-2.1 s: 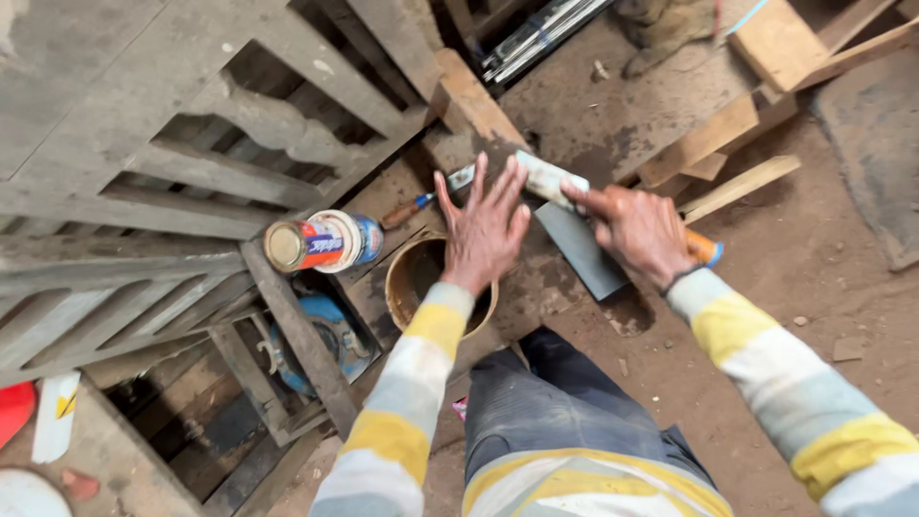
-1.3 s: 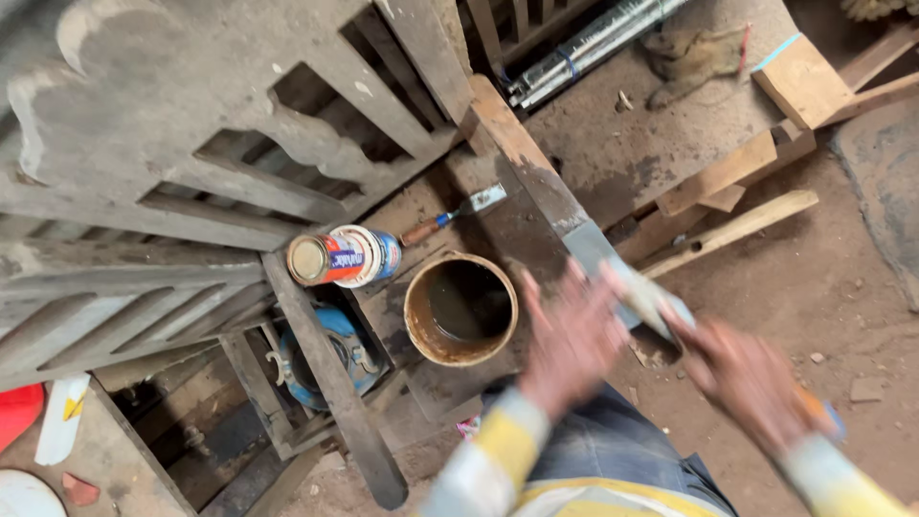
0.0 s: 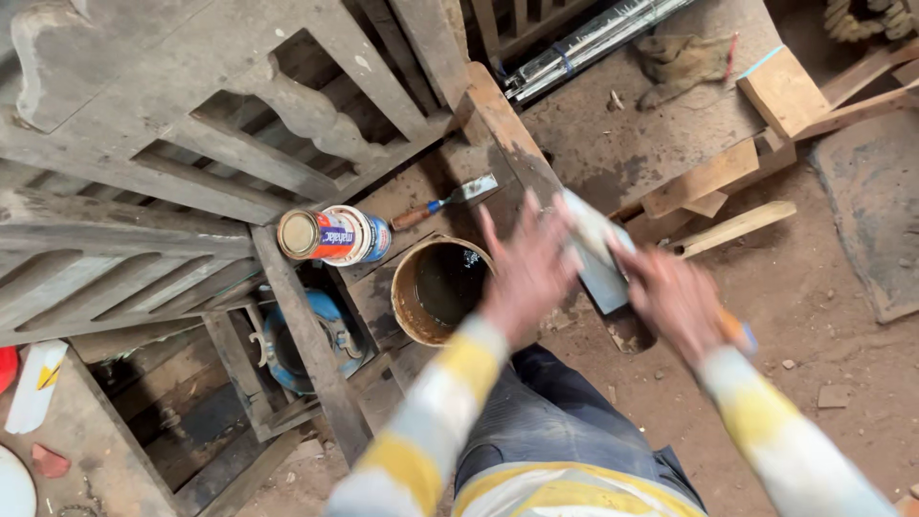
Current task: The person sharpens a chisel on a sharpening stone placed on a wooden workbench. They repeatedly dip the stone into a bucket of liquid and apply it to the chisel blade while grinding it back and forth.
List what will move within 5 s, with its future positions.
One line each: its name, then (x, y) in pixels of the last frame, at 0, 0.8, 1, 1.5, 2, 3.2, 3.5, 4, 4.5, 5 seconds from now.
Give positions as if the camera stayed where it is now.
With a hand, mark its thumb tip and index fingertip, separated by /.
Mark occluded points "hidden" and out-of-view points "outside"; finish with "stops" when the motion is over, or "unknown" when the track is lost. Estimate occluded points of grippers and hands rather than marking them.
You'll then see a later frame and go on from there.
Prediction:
wide chisel with wooden handle and blue collar: (653, 269) (648, 252) (645, 261) (624, 221) (659, 306) (719, 354) (685, 320) (693, 324) (695, 325) (691, 317)
left hand: (576, 254)/(570, 217) (568, 243)/(560, 207) (565, 251)/(554, 209) (536, 187)/(513, 130) (578, 305)/(578, 255) (621, 335)/(623, 286) (603, 307)/(596, 259) (611, 313)/(603, 272) (611, 315)/(600, 272) (610, 304)/(599, 257)
right hand: (640, 281)/(616, 248) (637, 264)/(609, 236) (630, 271)/(601, 238) (605, 204)/(588, 178) (644, 287)/(642, 310) (698, 365)/(662, 324) (666, 333)/(639, 295) (679, 335)/(649, 300) (674, 333)/(646, 300) (670, 325)/(645, 291)

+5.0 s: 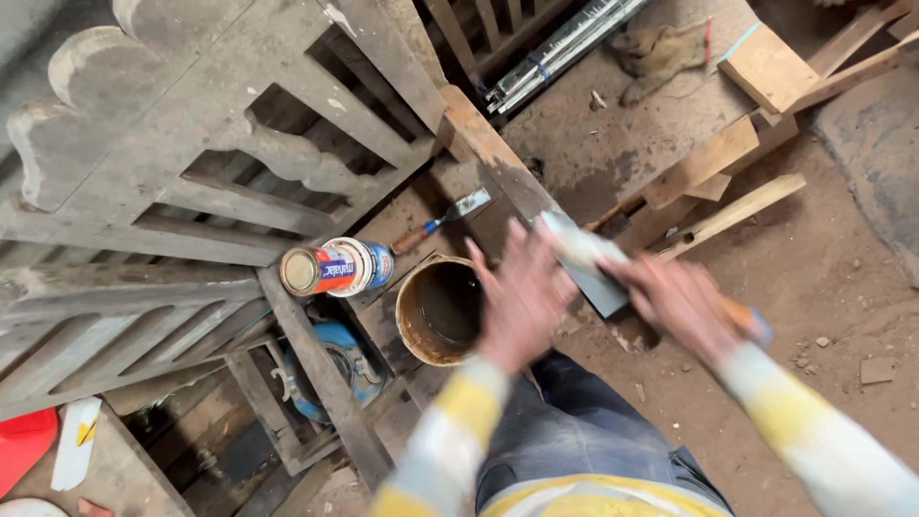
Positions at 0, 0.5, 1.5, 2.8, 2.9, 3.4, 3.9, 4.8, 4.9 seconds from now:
wide chisel with wooden handle and blue collar: (649, 277) (642, 270) (612, 251) (629, 247) (588, 204) (608, 325) (628, 323) (629, 317) (621, 313)
left hand: (567, 275)/(552, 231) (559, 273)/(547, 235) (534, 254)/(517, 215) (540, 261)/(532, 242) (510, 198)/(496, 166) (555, 247)/(565, 237) (503, 260)/(500, 237) (590, 314)/(567, 257) (587, 306)/(562, 251)
right hand: (634, 289)/(604, 258) (632, 286)/(597, 252) (600, 263)/(568, 236) (616, 264)/(585, 236) (582, 213)/(551, 190) (621, 288)/(600, 321) (628, 335)/(612, 292) (667, 346)/(653, 319) (664, 341)/(642, 313)

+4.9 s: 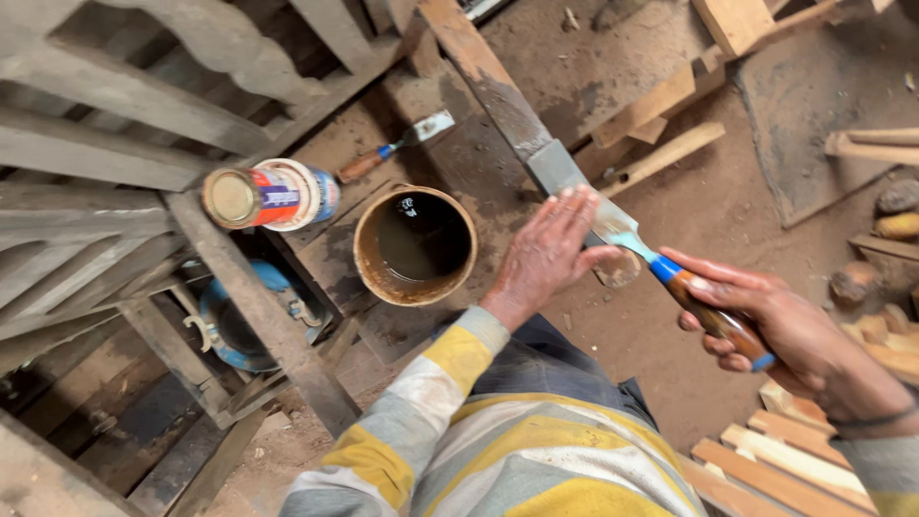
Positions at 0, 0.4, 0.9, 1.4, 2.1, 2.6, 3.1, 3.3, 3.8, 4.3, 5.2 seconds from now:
wide chisel with wooden handle and blue collar: (653, 260) (668, 292) (663, 258) (663, 230) (652, 266) (652, 270) (564, 212) (474, 255) (398, 266) (400, 245) (425, 239)
left hand: (618, 252)/(592, 193) (621, 252)/(600, 200) (621, 245)/(602, 192) (629, 224)/(604, 174) (625, 252)/(592, 198) (618, 261)/(594, 215) (495, 202)/(423, 139) (333, 213)/(315, 182) (209, 286)/(241, 269) (211, 287)/(245, 263) (229, 288)/(265, 260)
right hand: (701, 289)/(668, 261) (715, 317)/(684, 294) (709, 282)/(679, 264) (710, 258)/(679, 239) (691, 291)/(664, 265) (690, 301)/(666, 273) (618, 253)/(583, 211) (548, 282)/(505, 237) (482, 260)/(457, 247) (478, 233)/(470, 225) (501, 216)/(470, 197)

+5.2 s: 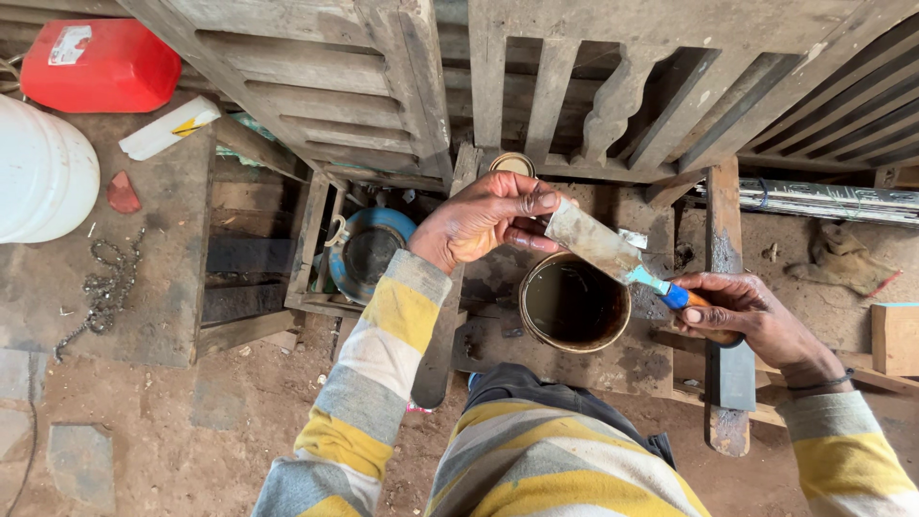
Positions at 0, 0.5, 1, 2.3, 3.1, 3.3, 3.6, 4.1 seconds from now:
wide chisel with wooden handle and blue collar: (653, 283) (655, 279) (644, 293) (624, 326) (611, 333) (615, 337) (692, 380) (769, 428)
left hand: (551, 198)/(567, 203) (562, 192)/(574, 199) (608, 210)/(622, 194) (545, 262)/(541, 275) (557, 248)/(549, 267) (578, 257)/(581, 282) (662, 351)/(676, 317) (738, 395)/(748, 352)
right hand: (688, 317)/(668, 288) (689, 312)/(672, 289) (681, 319)/(617, 330) (647, 342)/(612, 360) (627, 349)/(593, 355) (623, 358)/(604, 366) (701, 432)/(715, 400) (773, 477)/(779, 449)

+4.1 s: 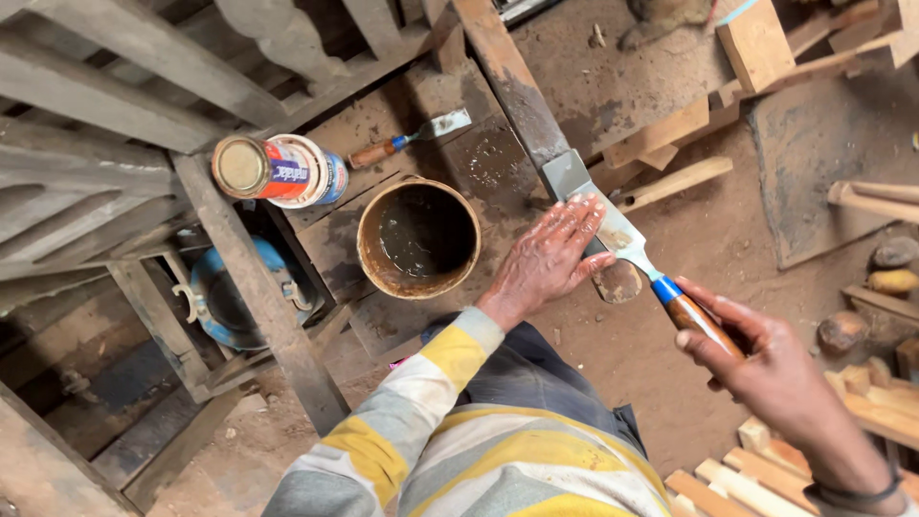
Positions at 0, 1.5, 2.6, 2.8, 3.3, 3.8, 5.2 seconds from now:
wide chisel with wooden handle and blue collar: (653, 276) (647, 238) (656, 289) (669, 299) (657, 280) (651, 269) (647, 288)
left hand: (611, 260)/(599, 206) (622, 230)/(595, 176) (632, 275)/(618, 235) (651, 298)/(623, 240) (629, 269)/(609, 215) (623, 257)/(599, 201) (620, 265)/(589, 207)
right hand: (673, 334)/(675, 288) (691, 286)/(676, 264) (692, 335)/(681, 311) (703, 349)/(688, 320) (695, 328)/(681, 298) (688, 317)/(672, 292) (691, 330)/(672, 301)

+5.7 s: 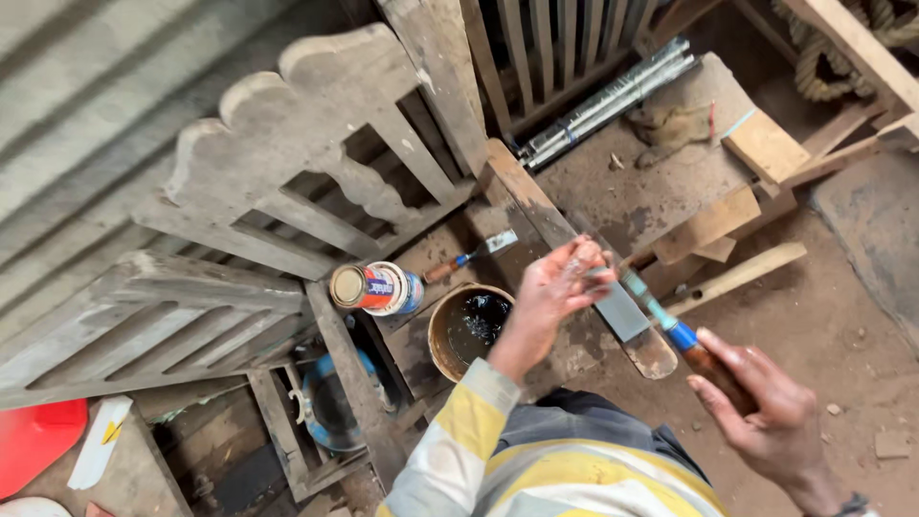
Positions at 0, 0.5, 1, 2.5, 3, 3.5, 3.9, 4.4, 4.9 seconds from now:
wide chisel with wooden handle and blue collar: (663, 319) (682, 344) (698, 351) (701, 333) (721, 329) (714, 332) (715, 338) (706, 390) (658, 376)
grey rectangular sharpening stone: (612, 299) (612, 299) (612, 299) (475, 337) (590, 294) (592, 293) (595, 294) (579, 293) (577, 287)
left hand: (586, 252)/(603, 245) (641, 268)/(648, 244) (591, 246)/(582, 224) (471, 322)/(462, 313) (601, 280)/(538, 281) (601, 275)/(542, 274) (606, 270)/(536, 266) (581, 260)/(520, 254) (626, 364)/(620, 314)
right hand: (697, 381)/(707, 327) (682, 394)/(696, 350) (695, 394)/(712, 359) (703, 385)/(724, 348) (720, 386)/(729, 350) (731, 390)/(728, 342) (755, 391)/(726, 350) (749, 443)/(715, 409) (719, 405)/(681, 392)

